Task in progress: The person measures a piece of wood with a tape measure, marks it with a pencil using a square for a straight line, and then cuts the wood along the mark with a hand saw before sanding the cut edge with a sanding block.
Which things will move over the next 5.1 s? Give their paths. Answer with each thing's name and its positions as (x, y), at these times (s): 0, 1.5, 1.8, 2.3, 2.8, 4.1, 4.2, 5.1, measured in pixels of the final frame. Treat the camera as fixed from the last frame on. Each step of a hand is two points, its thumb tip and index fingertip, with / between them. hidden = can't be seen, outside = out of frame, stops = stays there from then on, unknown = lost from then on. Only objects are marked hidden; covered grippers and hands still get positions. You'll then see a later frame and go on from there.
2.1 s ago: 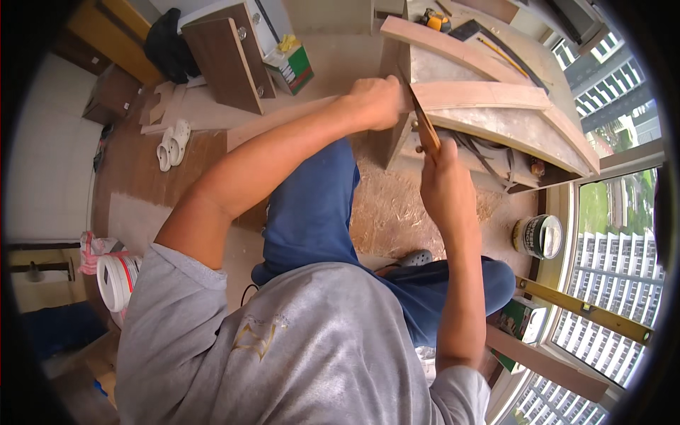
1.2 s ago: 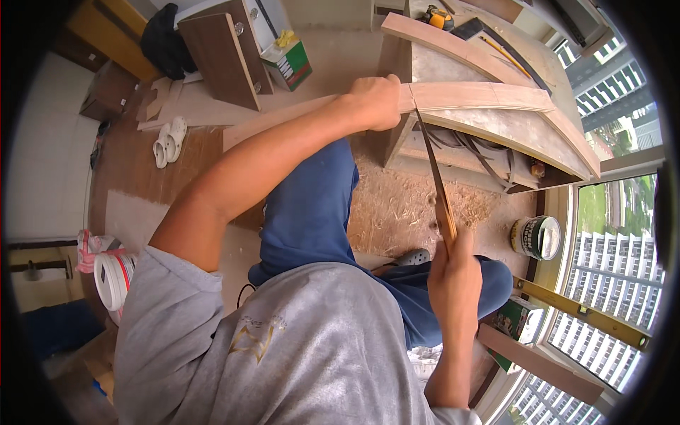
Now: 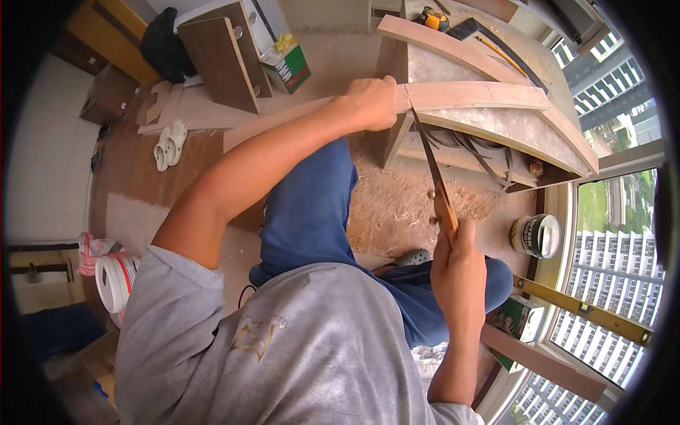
hand saw with wooden handle: (440, 193) (425, 146) (432, 152) (452, 152) (520, 205) (601, 170) (601, 170) (574, 120)
short wooden strip (first cut piece): (310, 108) (308, 110) (310, 109) (302, 113) (394, 81) (500, 108) (503, 103) (458, 86)
left hand: (385, 107)/(380, 91) (386, 108)/(383, 92) (387, 107)/(382, 91) (372, 104)/(364, 87) (403, 97)/(399, 73) (551, 112)/(541, 90) (552, 114)/(540, 74) (446, 100)/(448, 70)
right hand: (440, 223)/(452, 224) (433, 181)/(444, 182) (439, 192)/(450, 192) (454, 203)/(463, 195) (503, 237)/(502, 229) (584, 177)/(583, 177) (585, 177)/(583, 180) (566, 140)/(573, 132)

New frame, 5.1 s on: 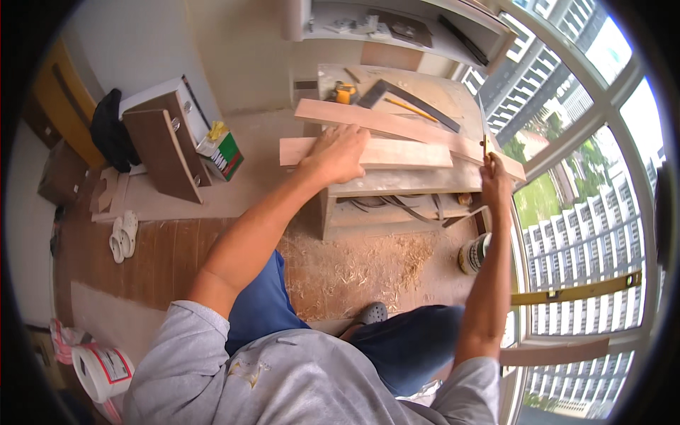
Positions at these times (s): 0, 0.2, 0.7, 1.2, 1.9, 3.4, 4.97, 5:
hand saw with wooden handle: (487, 142) (475, 126) (471, 128) stops
short wooden strip (first cut piece): (370, 153) (357, 157) (376, 159) (394, 126) (396, 148) (386, 159) stops
left hand: (361, 168)/(359, 139) (347, 171)/(344, 142) (354, 157)/(357, 122) (355, 138)/(360, 111) (394, 145)/(399, 115) outside (221, 230)/(217, 206) (235, 226)/(231, 200)
right hand: (484, 162)/(490, 152) (477, 139)/(479, 130) (512, 177)/(515, 162) (517, 412)/(518, 412) outside (431, 241)/(431, 244) (426, 248)/(426, 248) (426, 248)/(426, 248)

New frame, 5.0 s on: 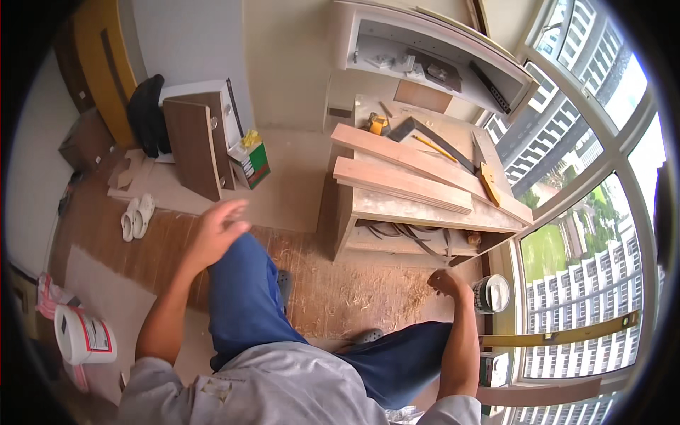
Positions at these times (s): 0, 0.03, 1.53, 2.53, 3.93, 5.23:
short wooden strip (first cut piece): (404, 183) (404, 183) (404, 183) (404, 183) (358, 244) (361, 260)
dark sanding block: hidden hidden hidden (502, 179) (455, 218) (367, 213)
left hand: (244, 222)/(244, 199) (259, 221)/(259, 196) (442, 72)/(434, 66) (494, 162)/(486, 161) (390, 226)/(390, 213) (377, 217)/(375, 214)
right hand: (432, 279)/(431, 278) (431, 279)/(431, 279) (437, 280)/(439, 271) (509, 247)/(513, 241) (461, 227)/(461, 222) (376, 215)/(368, 181)

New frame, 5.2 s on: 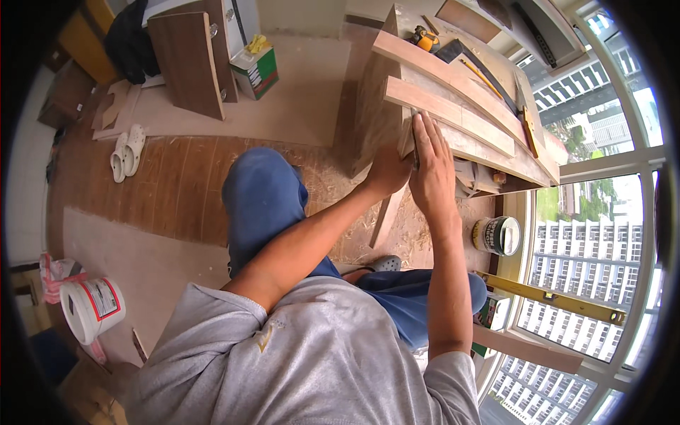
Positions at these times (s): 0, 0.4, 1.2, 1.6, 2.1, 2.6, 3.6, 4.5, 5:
short wooden strip (first cut piece): (395, 191) (392, 187) (395, 179) (412, 148) (417, 149) (414, 148) (415, 147) (417, 152) (423, 150)
dark sanding block: (415, 143) (425, 147) (426, 146) (427, 146) (430, 131) (469, 115) (429, 140) (433, 149) (442, 154)
left hand: (420, 147)/(416, 143) (420, 149)/(415, 148) (421, 150)/(415, 148) (417, 149)/(416, 146) (422, 150)/(420, 145) (420, 150)/(415, 146) (426, 158)/(421, 156) (420, 151)/(417, 147) (422, 154)/(415, 150)
right hand: (425, 148)/(421, 109) (430, 149)/(424, 111) (460, 132)/(451, 104) (437, 145)/(426, 114) (441, 144)/(430, 111) (471, 131)/(467, 95) (416, 157)/(438, 125) (445, 146)/(429, 120) (455, 142)/(435, 124)

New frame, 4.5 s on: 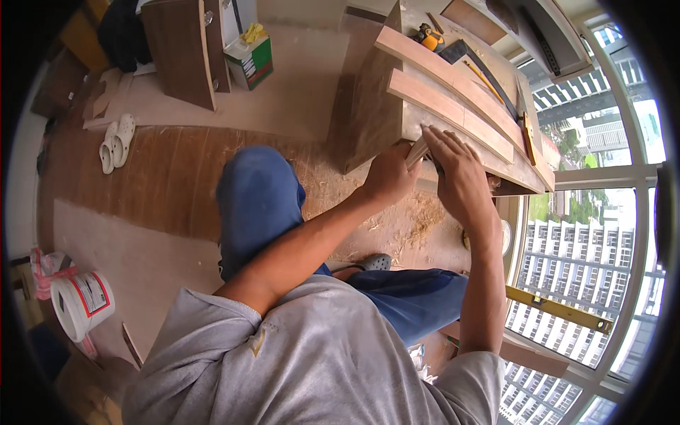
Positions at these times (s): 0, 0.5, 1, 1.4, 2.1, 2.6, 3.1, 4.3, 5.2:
short wooden strip (first cut piece): (415, 154) (422, 152) (428, 148) (419, 154) (391, 186) (383, 198) (386, 181) (454, 77) (454, 77)
short wooden strip (second cut piece): (454, 113) (454, 113) (454, 113) (454, 113) (454, 113) (454, 113) (454, 113) (471, 123) (413, 198)
dark sanding block: (433, 155) (443, 161) (439, 157) (436, 154) (475, 141) (427, 139) (512, 179) (541, 215) (491, 173)
left hand: (418, 154)/(416, 149) (420, 157)/(413, 152) (420, 161)/(414, 151) (420, 157)/(415, 153) (420, 155)/(414, 153) (420, 157)/(413, 153) (450, 148)/(428, 155) (485, 147)/(481, 118) (432, 161)/(423, 166)
right hand: (447, 153)/(431, 125) (457, 150)/(438, 129) (453, 131)/(447, 131) (454, 164)/(436, 130) (469, 150)/(475, 125) (421, 137)/(435, 118) (509, 170)/(515, 154) (545, 216)/(543, 206) (488, 178)/(500, 159)

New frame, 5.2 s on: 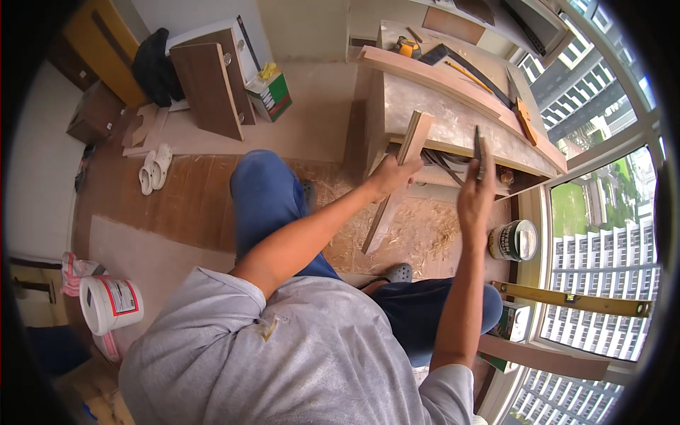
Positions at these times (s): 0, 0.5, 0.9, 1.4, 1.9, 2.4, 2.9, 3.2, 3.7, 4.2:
short wooden strip (second cut piece): (397, 181) (405, 191) (391, 150) (380, 153) (426, 182) (416, 173) (396, 171) (396, 174) (399, 172) (395, 167)
dark sanding block: (478, 152) (422, 142) (500, 197) (436, 208) (498, 199) (495, 145) (409, 135) (409, 117) (415, 108) (402, 133)
left hand: (423, 155)/(419, 163) (427, 163)/(427, 152) (392, 121)/(404, 130) (327, 114)/(344, 115) (424, 229)/(412, 225) (427, 187)/(425, 180) (417, 156)/(413, 146) (414, 159)/(413, 146) (413, 160)/(413, 146) (419, 157)/(412, 136)
right hand: (476, 157)/(485, 137) (429, 150)/(438, 121) (503, 192)/(506, 185) (461, 194)/(443, 180) (480, 187)/(483, 176) (493, 147)/(492, 136) (407, 149)/(414, 117) (415, 131)/(412, 108) (421, 128)/(417, 106) (400, 141)/(411, 112)

